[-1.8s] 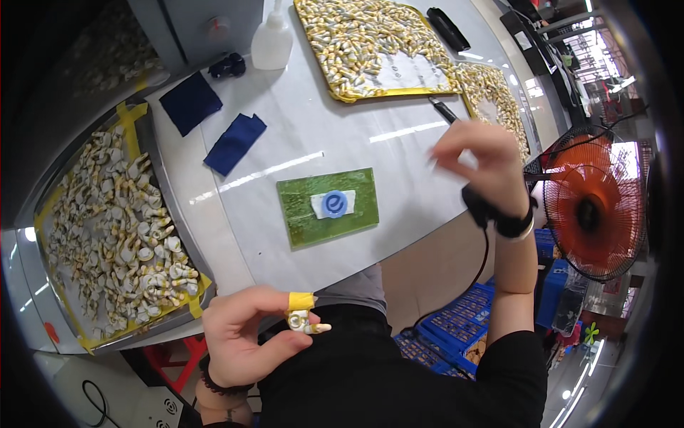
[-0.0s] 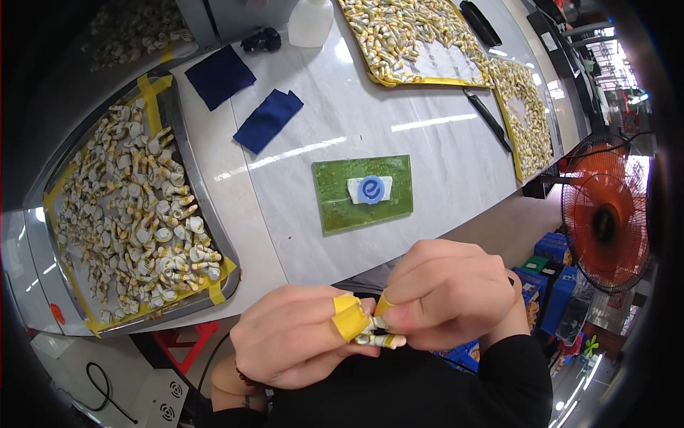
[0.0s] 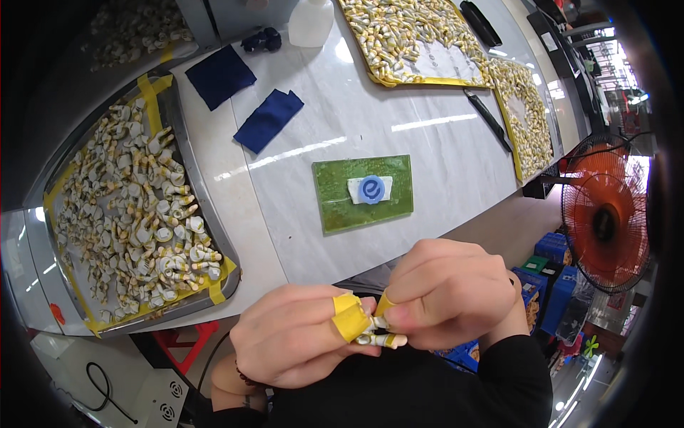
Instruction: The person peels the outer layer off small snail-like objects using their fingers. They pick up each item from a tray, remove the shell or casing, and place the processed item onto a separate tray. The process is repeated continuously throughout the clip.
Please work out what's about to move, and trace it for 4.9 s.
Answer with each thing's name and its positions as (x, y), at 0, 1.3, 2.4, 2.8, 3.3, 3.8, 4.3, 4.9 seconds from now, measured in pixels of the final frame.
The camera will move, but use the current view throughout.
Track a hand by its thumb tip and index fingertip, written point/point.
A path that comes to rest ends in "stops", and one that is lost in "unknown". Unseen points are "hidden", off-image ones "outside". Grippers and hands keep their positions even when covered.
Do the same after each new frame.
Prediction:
white and gold figurine body: (363, 333) (167, 281) hidden hidden hidden hidden hidden hidden
white and gold figurine body: hidden hidden (329, 386) (323, 350) (298, 337) (309, 296) (344, 293) (362, 308)
small white and gold figurine limb: hidden hidden hidden hidden (423, 159) (381, 199) (365, 290) (379, 303)
left hand: (375, 342)/(362, 318) (180, 305)/(151, 272) (331, 395)/(347, 369) (318, 369)/(339, 322) (272, 363)/(313, 315) (283, 309)/(322, 275) (319, 279)/(350, 289) (344, 283)/(370, 297)
right hand: (387, 318)/(390, 313) (417, 301)/(421, 268) (482, 71)/(479, 64) (479, 65)/(479, 61) (443, 155)/(429, 140) (406, 208)/(393, 195) (391, 277)/(384, 275) (391, 293)/(380, 274)

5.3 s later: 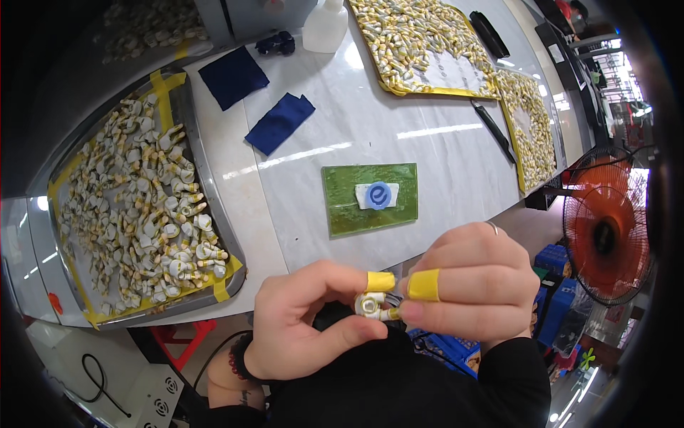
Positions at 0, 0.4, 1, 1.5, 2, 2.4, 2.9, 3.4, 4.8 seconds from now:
white and gold figurine body: (370, 306) (357, 309) (325, 299) (344, 304) (344, 306) (364, 318) (372, 324) (363, 310) (124, 59)
small white and gold figurine limb: (391, 314) (380, 321) (345, 310) (365, 315) (370, 314) (389, 329) (396, 334) (364, 330) hidden
small white and gold figurine limb: hidden hidden hidden (389, 198) (386, 224) (392, 303) (390, 314) (380, 324) hidden
left hand: (383, 331)/(375, 285) (375, 328)/(360, 285) (344, 321)/(325, 276) (361, 327)/(339, 289) (372, 336)/(327, 289) (388, 349)/(355, 302) (389, 338)/(371, 312) (385, 323)/(367, 287) (116, 59)/(123, 44)
right hand: (419, 305)/(412, 304) (541, 231)/(542, 222) (529, 126)/(531, 125) (417, 208)/(408, 198) (406, 229)/(404, 224) (393, 308)/(405, 299) (389, 315)/(399, 307) (396, 316)/(401, 302) (468, 242)/(478, 229)

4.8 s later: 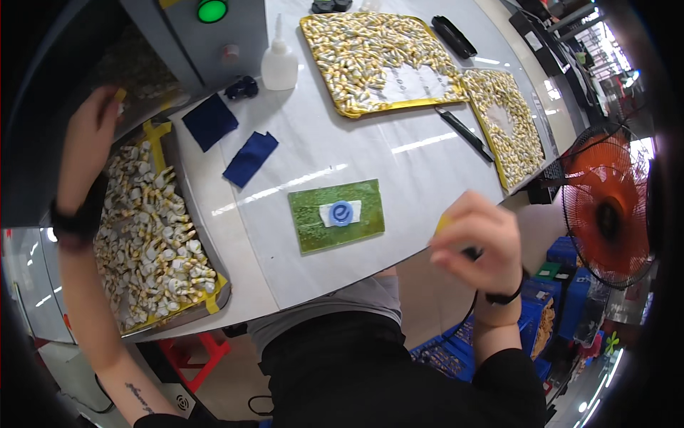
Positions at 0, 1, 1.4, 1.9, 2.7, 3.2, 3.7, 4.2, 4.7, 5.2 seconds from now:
white and gold figurine body: hidden (314, 322) (303, 306) (318, 302) (336, 304) (334, 308) (321, 313) (309, 312) (297, 306) (300, 311)
small white and gold figurine limb: hidden hidden hidden (340, 290) (346, 305) (349, 314) (337, 320) (325, 318) (315, 312) (319, 317)
small white and gold figurine limb: hidden hidden hidden hidden hidden hidden hidden hidden (442, 157) (353, 217)
left hand: (113, 109)/(118, 94) (303, 336)/(329, 308) (291, 320)/(311, 288) (297, 299)/(329, 293) (323, 295)/(340, 298) (339, 327)/(334, 291) (327, 328)/(317, 294) (318, 327)/(311, 296) (309, 323)/(296, 287) (314, 334)/(297, 291)
right hand: (435, 247)/(440, 234) (407, 191)/(392, 183) (379, 221)/(365, 213) (364, 273)/(348, 270) (353, 287)/(339, 282) (370, 315)/(355, 303) (515, 125)/(513, 115) (509, 126)/(513, 119) (459, 154)/(450, 144) (381, 229)/(362, 214)

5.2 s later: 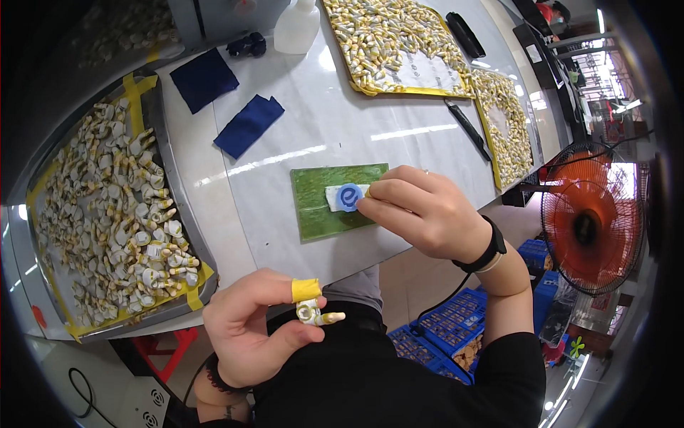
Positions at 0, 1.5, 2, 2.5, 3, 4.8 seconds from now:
white and gold figurine body: (309, 311) (338, 326) (345, 329) (354, 332) (355, 332) hidden
small white and gold figurine limb: (331, 318) (363, 340) (349, 334) (351, 343) (358, 340) hidden
small white and gold figurine limb: (358, 203) (356, 319) (357, 347) (362, 353) (368, 350) hidden
left hand: (329, 339)/(301, 287) (366, 330)/(334, 295) (349, 348)/(346, 317) (352, 351)/(350, 319) (361, 348)/(352, 327) (282, 362)/(274, 308)
right hand: (386, 218)/(370, 201) (369, 319)/(367, 314) (363, 345)/(365, 325) (371, 348)/(372, 327) (371, 338)/(370, 330) (438, 121)/(436, 110)

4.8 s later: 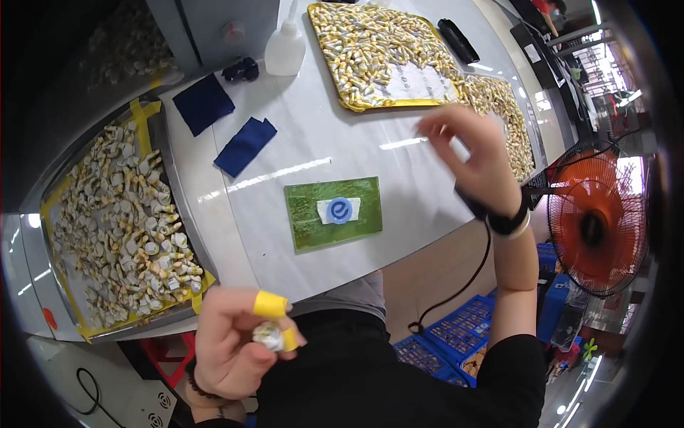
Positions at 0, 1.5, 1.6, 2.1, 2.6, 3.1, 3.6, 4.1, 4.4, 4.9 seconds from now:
white and gold figurine body: (268, 336) (338, 322) (340, 320) (337, 303) (312, 308) (318, 316) (323, 322) (314, 322) (312, 315) (324, 338)
small white and gold figurine limb: hidden hidden hidden (353, 306) (325, 319) (330, 326) (336, 335) (330, 332) (336, 323) (348, 346)
small white and gold figurine limb: hidden hidden hidden hidden hidden hidden hidden (354, 218) (353, 227) (344, 326)
left hand: (268, 357)/(267, 310) (322, 302)/(335, 321) (324, 302)/(336, 321) (343, 323)/(335, 287) (318, 325)/(317, 285) (314, 334)/(322, 296) (320, 340)/(327, 301) (312, 340)/(315, 299) (328, 342)/(300, 294) (346, 348)/(323, 320)
right hand: (432, 132)/(429, 122) (359, 294)/(346, 293) (361, 300)/(354, 292) (373, 300)/(362, 295) (549, 118)/(550, 113) (510, 128)/(509, 126) (442, 170)/(443, 155) (384, 228)/(364, 214) (378, 235)/(368, 225) (362, 317)/(357, 310)

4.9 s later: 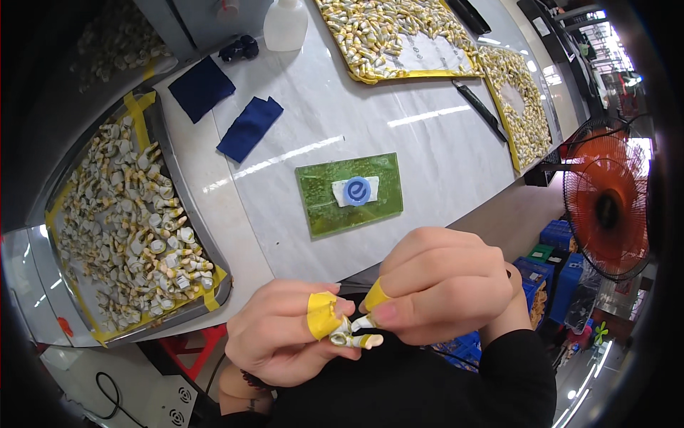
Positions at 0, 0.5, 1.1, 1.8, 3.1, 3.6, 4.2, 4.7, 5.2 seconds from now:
white and gold figurine body: (342, 334) (346, 339) (357, 344) (353, 331) hidden hidden hidden hidden hidden
white and gold figurine body: hidden hidden hidden hidden hidden (71, 207) (167, 271) (286, 315) (302, 316)
small white and gold figurine limb: (369, 341) (372, 348) (385, 350) (350, 339) hidden hidden hidden hidden hidden
small white and gold figurine limb: (363, 322) (373, 325) (371, 332) (364, 348) hidden hidden hidden hidden hidden
small white and gold figurine limb: hidden hidden hidden hidden hidden hidden (447, 61) (374, 190) hidden
left hand: (366, 343)/(340, 315) (370, 348)/(346, 321) (372, 348)/(349, 329) (354, 346)/(345, 310) (82, 95)/(78, 78) (71, 198)/(80, 182) (306, 382)/(311, 348) (290, 341)/(309, 286) (283, 336)/(314, 290)
right hand: (383, 310)/(377, 305) (387, 314)/(388, 311) (370, 330)/(391, 327) (377, 340)/(377, 320) (409, 292)/(415, 271) (509, 107)/(515, 99) (455, 66)/(450, 59) (394, 197)/(386, 190) (393, 205)/(373, 194)

